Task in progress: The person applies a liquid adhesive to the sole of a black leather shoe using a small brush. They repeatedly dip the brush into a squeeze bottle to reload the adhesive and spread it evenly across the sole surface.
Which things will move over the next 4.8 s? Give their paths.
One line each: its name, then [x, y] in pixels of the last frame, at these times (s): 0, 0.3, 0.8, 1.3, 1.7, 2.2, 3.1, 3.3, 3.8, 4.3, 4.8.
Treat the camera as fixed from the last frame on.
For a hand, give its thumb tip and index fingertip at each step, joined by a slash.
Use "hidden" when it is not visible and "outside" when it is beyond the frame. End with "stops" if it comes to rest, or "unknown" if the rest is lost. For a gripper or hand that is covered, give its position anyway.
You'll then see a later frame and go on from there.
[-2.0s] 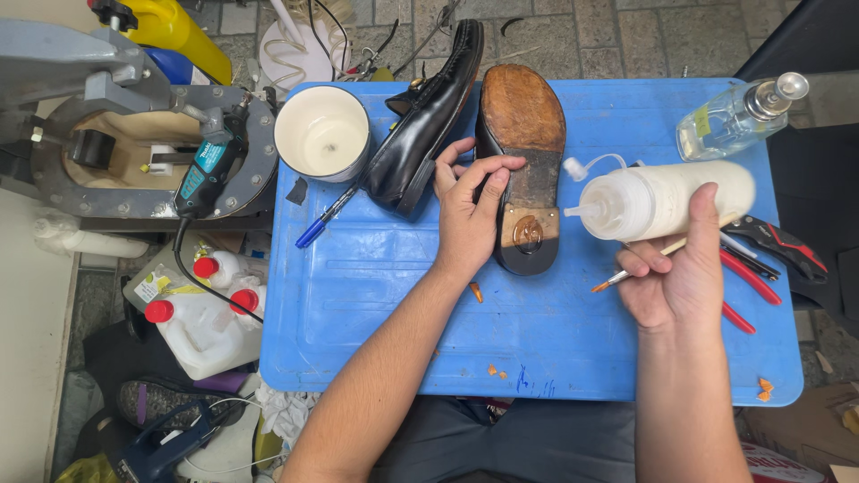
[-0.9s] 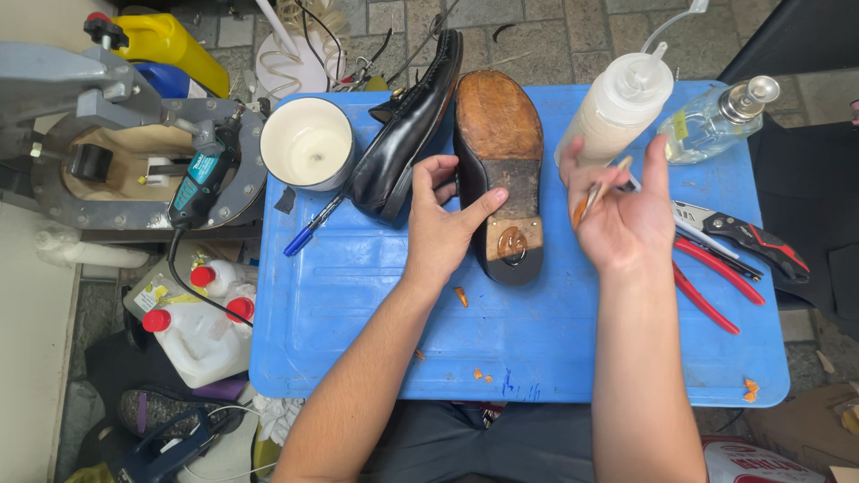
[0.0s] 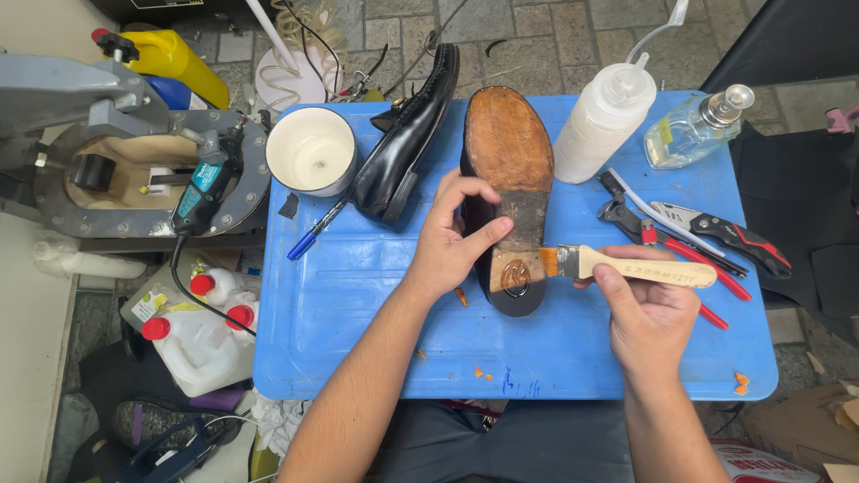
black leather loafer: [509, 196] [509, 188] [505, 188] [465, 204] [428, 248] [426, 246] [428, 248] [428, 250] [429, 253] [431, 260] [432, 261]
small wooden-handled brush: [623, 267] [604, 268] [620, 260] [606, 286] [626, 275] [618, 296] [588, 346] [580, 336] [580, 326] [601, 317] [599, 311]
left hand: [513, 225]/[495, 187] [509, 224]/[511, 207] [508, 226]/[502, 209] [486, 246]/[451, 236] [471, 279]/[405, 290] [464, 276]/[396, 287] [467, 276]/[399, 286] [469, 277]/[400, 289] [480, 286]/[407, 299] [484, 289]/[410, 306] [483, 291]/[410, 308]
right hand: [603, 268]/[613, 251] [578, 272]/[586, 254] [591, 261]/[602, 245] [586, 282]/[594, 265] [597, 276]/[607, 261] [590, 295]/[600, 279] [564, 340]/[561, 321] [558, 334]/[558, 314] [547, 322]/[551, 307] [559, 311]/[564, 297] [559, 306]/[562, 292]

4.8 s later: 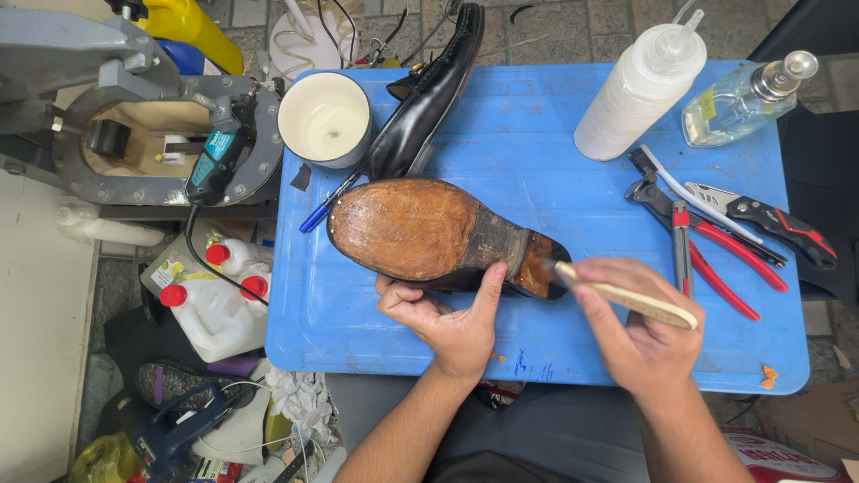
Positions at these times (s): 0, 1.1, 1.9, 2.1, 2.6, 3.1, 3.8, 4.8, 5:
small wooden-handled brush: [620, 294] [640, 228] [624, 207] [614, 212] [608, 249] [633, 252] [570, 310] [586, 321] [593, 319]
left hand: [498, 271]/[423, 286] [490, 266]/[419, 271] [491, 267]/[420, 271] [492, 267]/[418, 271] [487, 263]/[416, 267] stops
right hand: [577, 288]/[581, 273] [607, 242]/[608, 226] [596, 216]/[599, 201] [589, 220]/[592, 202] [596, 246]/[597, 231] [602, 258]/[603, 241] [545, 293]/[551, 279] [560, 332]/[544, 298] [564, 312]/[557, 294]

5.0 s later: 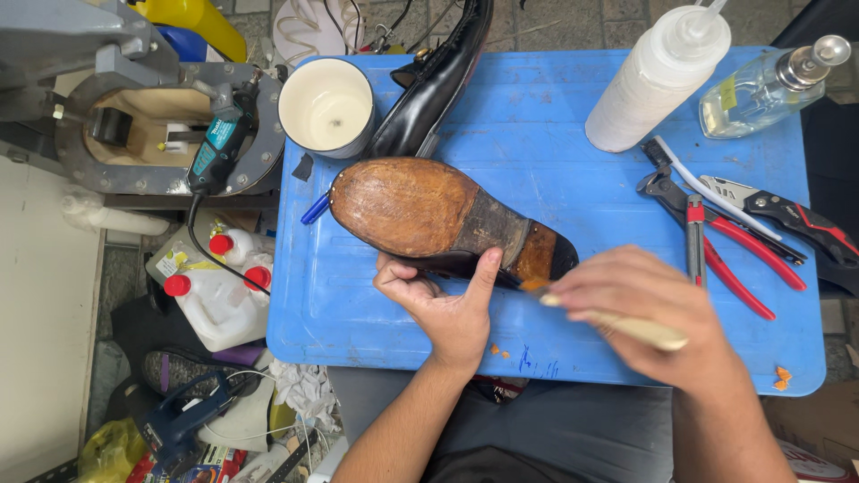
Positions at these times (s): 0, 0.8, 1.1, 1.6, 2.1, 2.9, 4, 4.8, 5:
black leather loafer: [450, 221] [447, 220] [448, 222] [450, 223] [449, 222] [482, 194] [554, 100] [573, 85] [580, 80]
small wooden-handled brush: [607, 317] [655, 309] [661, 327] [626, 311] [598, 345] [710, 274] [698, 256] [690, 257] [689, 261]
left hand: [493, 252]/[419, 260] [492, 256]/[415, 262] [492, 256]/[416, 262] [496, 256]/[420, 262] [496, 255]/[419, 261] [524, 247]/[442, 227] [568, 94]/[580, 38] [549, 111]/[523, 116] [547, 113]/[524, 107]
right hand: [575, 309]/[569, 290] [613, 302]/[622, 292] [615, 307]/[624, 294] [597, 302]/[603, 288] [562, 324]/[566, 310] [698, 277]/[693, 277] [692, 258]/[695, 240] [681, 263]/[684, 246] [681, 262]/[682, 248]

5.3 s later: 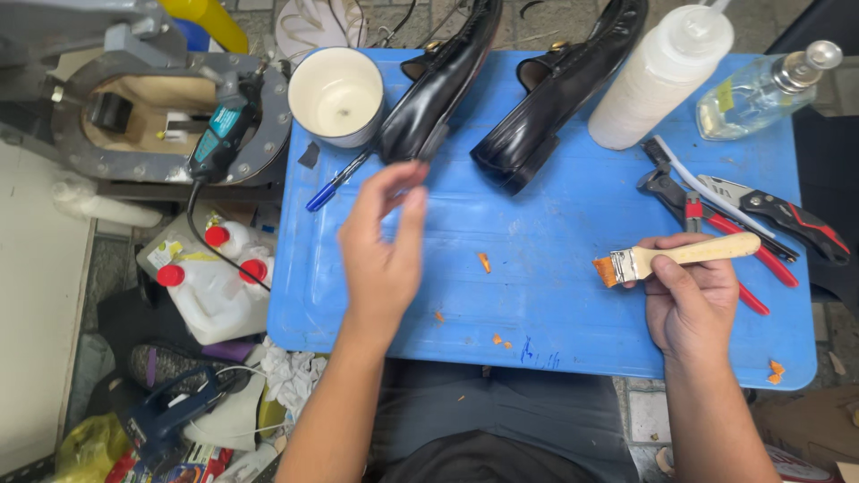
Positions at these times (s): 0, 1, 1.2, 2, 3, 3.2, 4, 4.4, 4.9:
small wooden-handled brush: [674, 256] [529, 278] [520, 286] [543, 294] [500, 305] [499, 309] [536, 303] [579, 267] [567, 273]
white cloth rag: [291, 380] [291, 380] [277, 391] [410, 332] [451, 340] [429, 328] [414, 339] [275, 390] [324, 375]
left hand: [416, 198]/[413, 177] [320, 368]/[282, 350] [296, 384]/[278, 383] [407, 284]/[418, 260] [449, 281]/[455, 271] [414, 269]/[420, 253] [376, 277]/[385, 262] [252, 350]/[210, 319] [548, 275]/[545, 264]
right hand: [662, 262]/[665, 249] [548, 275]/[535, 277] [540, 283]/[524, 281] [551, 304]/[537, 286] [488, 321]/[475, 311] [499, 321]/[484, 314] [527, 308]/[517, 309] [565, 266]/[559, 259] [556, 266]/[549, 248]

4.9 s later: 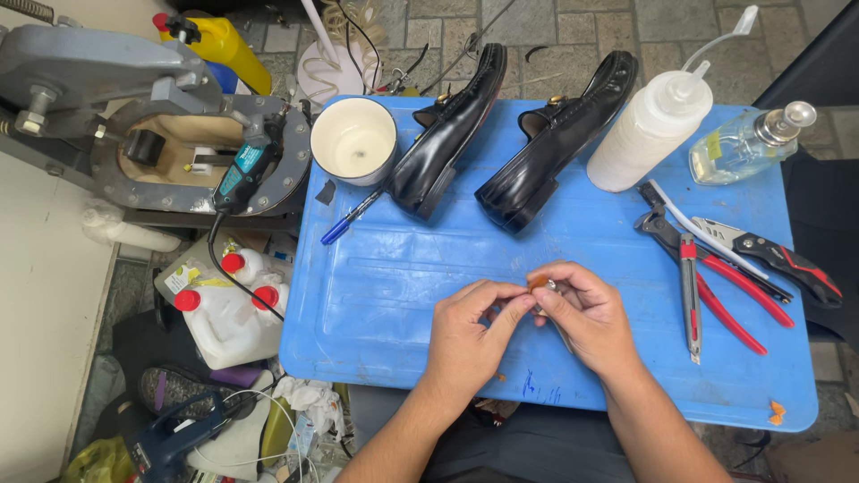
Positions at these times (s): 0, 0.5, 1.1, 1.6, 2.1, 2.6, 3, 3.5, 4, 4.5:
small wooden-handled brush: [552, 298] [549, 313] [540, 286] [532, 298] stops
left hand: [530, 299]/[528, 290] [540, 295]/[531, 284] [526, 283]/[518, 276] [518, 304]/[502, 304] [507, 291]/[493, 269] [508, 285]/[494, 281] [487, 278]/[487, 274] [384, 270]/[370, 253] [530, 279]/[517, 282] [454, 221]/[440, 205]
right hand: [542, 291]/[535, 275] [552, 288]/[546, 282] [537, 298]/[532, 280] [531, 310]/[522, 298] [534, 302]/[525, 290] [534, 301]/[526, 290] [539, 300]/[532, 286] [537, 305]/[529, 290] [529, 309]/[520, 292] [531, 303]/[525, 280]

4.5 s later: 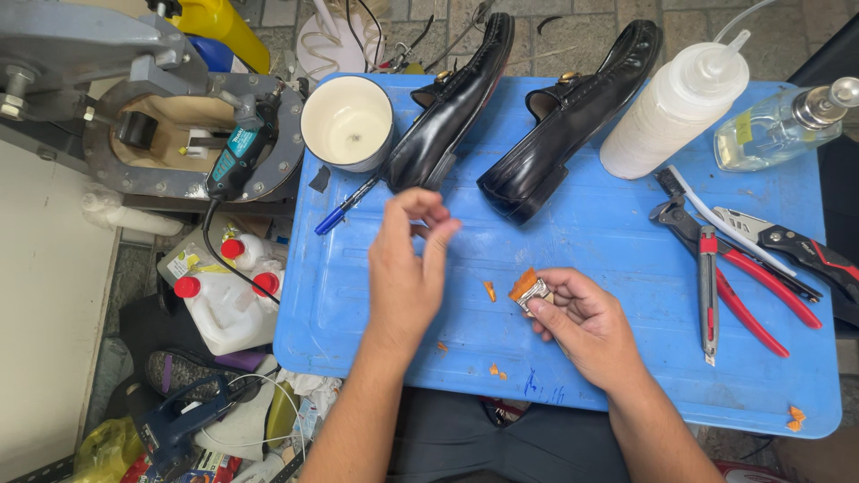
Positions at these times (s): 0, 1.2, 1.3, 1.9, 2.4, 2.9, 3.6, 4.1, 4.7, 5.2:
black leather loafer: [450, 110] [459, 246] [467, 275] [480, 273] [471, 277] [426, 302] [390, 302] [388, 309] [398, 304] [398, 309]
white plastic squeeze bottle: [672, 111] [672, 111] [672, 111] [672, 111] [672, 111] [672, 111] [672, 111] [619, 168] [599, 209] [591, 208]
small wooden-handled brush: [536, 294] [567, 317] [567, 317] [567, 317] [567, 317] [567, 307] [602, 275] stops
left hand: [450, 221]/[436, 204] [417, 190]/[447, 203] [428, 219]/[460, 233] [374, 234]/[383, 249] [476, 340]/[433, 230] [461, 327]/[418, 247] [420, 324]/[384, 243] [417, 334]/[394, 236] [422, 328]/[363, 211] [425, 338]/[390, 224]
right hand: [535, 304]/[530, 280] [536, 260]/[594, 156] [514, 265]/[560, 157] [559, 219]/[555, 191] [560, 214]/[533, 195] [567, 324]/[584, 297] [739, 147]/[630, 122] [689, 186]/[637, 138] [610, 216]/[622, 163] [605, 218]/[623, 165]

